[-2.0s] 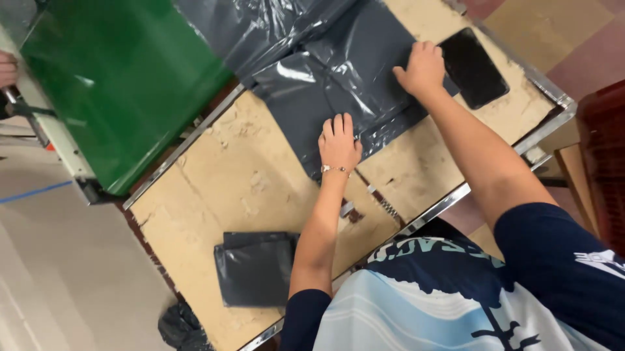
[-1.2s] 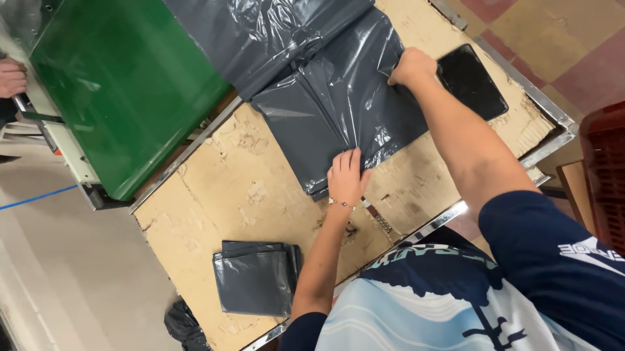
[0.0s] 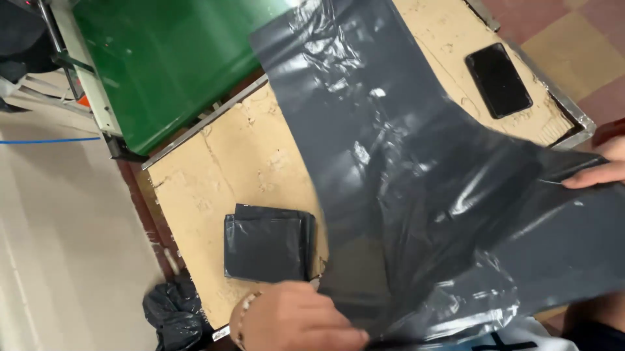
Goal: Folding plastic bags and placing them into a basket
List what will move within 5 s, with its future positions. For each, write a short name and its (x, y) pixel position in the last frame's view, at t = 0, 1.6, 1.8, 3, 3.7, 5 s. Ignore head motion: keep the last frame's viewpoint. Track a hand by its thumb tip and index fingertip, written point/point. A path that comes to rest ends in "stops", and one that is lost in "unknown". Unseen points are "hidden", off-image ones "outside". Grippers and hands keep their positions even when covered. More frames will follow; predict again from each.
dark grey plastic bag: (410, 195) (352, 84) (360, 98) (390, 115) (410, 111) (352, 192)
left hand: (339, 336)/(361, 328) (275, 97)/(310, 90) (310, 130)/(297, 114) (386, 143)/(388, 150) (375, 105)/(359, 104) (243, 232)/(234, 228)
right hand: (545, 171)/(544, 147) (368, 18)/(372, 13) (420, 65)/(411, 65) (396, 179)/(386, 178) (448, 138)/(435, 147) (377, 188)/(382, 185)

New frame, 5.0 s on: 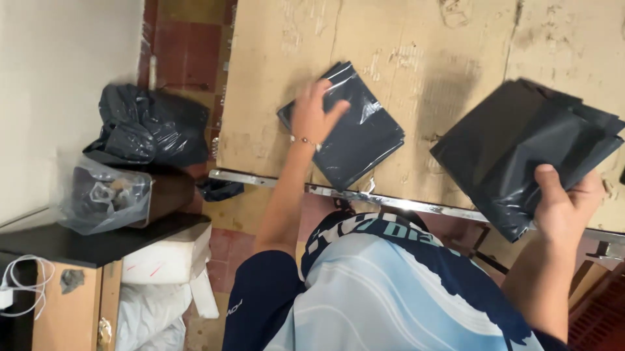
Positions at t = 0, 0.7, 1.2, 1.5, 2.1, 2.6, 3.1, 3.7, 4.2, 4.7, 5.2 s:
dark grey plastic bag: (522, 151) (346, 121) (355, 127) (377, 145) outside outside outside outside outside hidden hidden
left hand: (341, 101)/(331, 89) (306, 105)/(291, 89) (331, 89)/(318, 75) (343, 95)/(334, 75) outside outside outside outside (496, 207)/(496, 200) (371, 76)/(371, 74) outside
right hand: (542, 167)/(552, 168) (376, 151)/(397, 138) (332, 198)/(330, 163) (425, 173)/(439, 143) outside outside outside outside outside (508, 99)/(505, 92) outside

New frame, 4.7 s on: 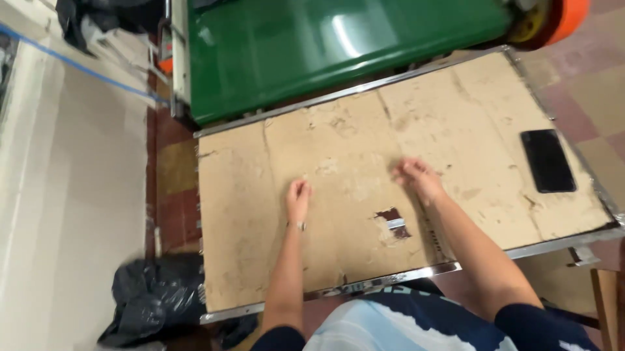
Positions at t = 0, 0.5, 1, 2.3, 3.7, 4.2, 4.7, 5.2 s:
dark grey plastic bag: hidden (248, 35) (256, 108) (280, 167) (279, 174) (272, 170) (271, 205) (283, 210)
dark grey plastic bag: hidden (388, 11) (415, 77) (425, 124) stops
left hand: (307, 184)/(307, 183) (266, 126)/(273, 124) (261, 177)/(262, 189) (253, 251)/(245, 260) (299, 192)/(287, 177) (282, 177)/(282, 172) (216, 208)/(235, 208) (247, 230)/(224, 223)
right hand: (405, 164)/(402, 160) (396, 85)/(386, 93) (392, 166)/(386, 171) (348, 180)/(359, 166) (299, 125)/(311, 105) (295, 117)/(310, 116) (342, 190)/(338, 187) (360, 189)/(348, 195)

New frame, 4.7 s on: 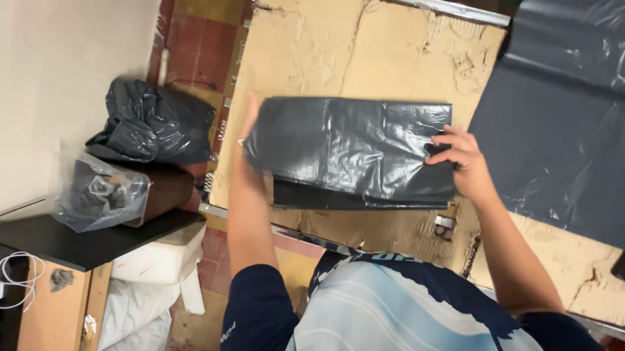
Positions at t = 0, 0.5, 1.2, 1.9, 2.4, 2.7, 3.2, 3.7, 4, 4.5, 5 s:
dark grey plastic bag: (352, 151) (361, 160) (360, 164) (382, 175) (349, 189) (344, 178) stops
dark grey plastic bag: (557, 122) (557, 122) (557, 122) (557, 122) (550, 147) (555, 125) (554, 131) (512, 257) (509, 136) (476, 138) (494, 134)
left hand: (263, 94)/(283, 101) (287, 136)/(265, 116) (310, 215)/(308, 192) (324, 153)/(321, 152) (362, 164)/(356, 133) (476, 179)/(508, 145) (529, 234)/(546, 238) (548, 330)/(559, 322) (517, 84)/(504, 79) (465, 74)/(449, 63) (552, 185)/(561, 164)
right hand: (431, 161)/(430, 157) (447, 168)/(430, 168) (376, 172)/(393, 138) (407, 200)/(399, 196) (482, 198)/(521, 177) (502, 182)/(522, 171) (514, 270)/(520, 260) outside outside outside outside

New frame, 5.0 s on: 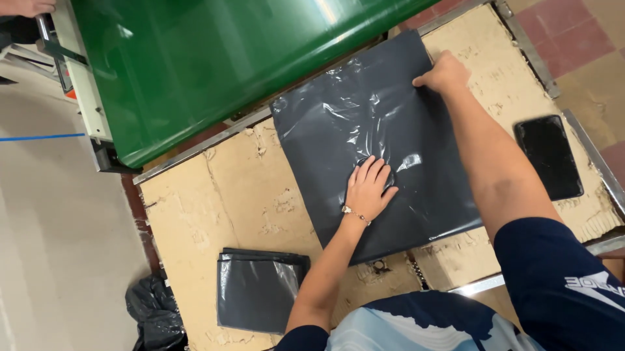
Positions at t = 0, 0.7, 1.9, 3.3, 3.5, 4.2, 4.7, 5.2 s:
dark grey plastic bag: (376, 146) (392, 199) (428, 235) (241, 328) (242, 319) (282, 336) outside outside
left hand: (394, 186)/(387, 167) (281, 174)/(320, 171) (397, 180)/(406, 206) (214, 305)/(208, 308) (220, 291)/(213, 297) (269, 297)/(263, 285) outside/(616, 314) outside
right hand: (411, 81)/(441, 62) (466, 167)/(464, 162) (436, 278)/(422, 264) (298, 290)/(297, 285) (292, 286)/(291, 277) (301, 329)/(299, 269) outside outside

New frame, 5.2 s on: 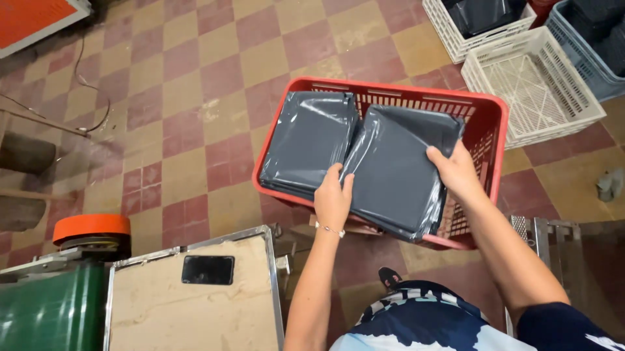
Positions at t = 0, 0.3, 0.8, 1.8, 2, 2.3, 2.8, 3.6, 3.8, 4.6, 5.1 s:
dark grey plastic bag: (400, 171) (406, 168) (406, 166) (361, 215) hidden hidden hidden hidden hidden hidden hidden
left hand: (350, 176)/(340, 167) (392, 211)/(373, 180) (415, 229)/(396, 180) outside outside outside outside outside outside outside outside
right hand: (430, 146)/(439, 138) (378, 163)/(373, 139) (371, 154)/(363, 123) unknown

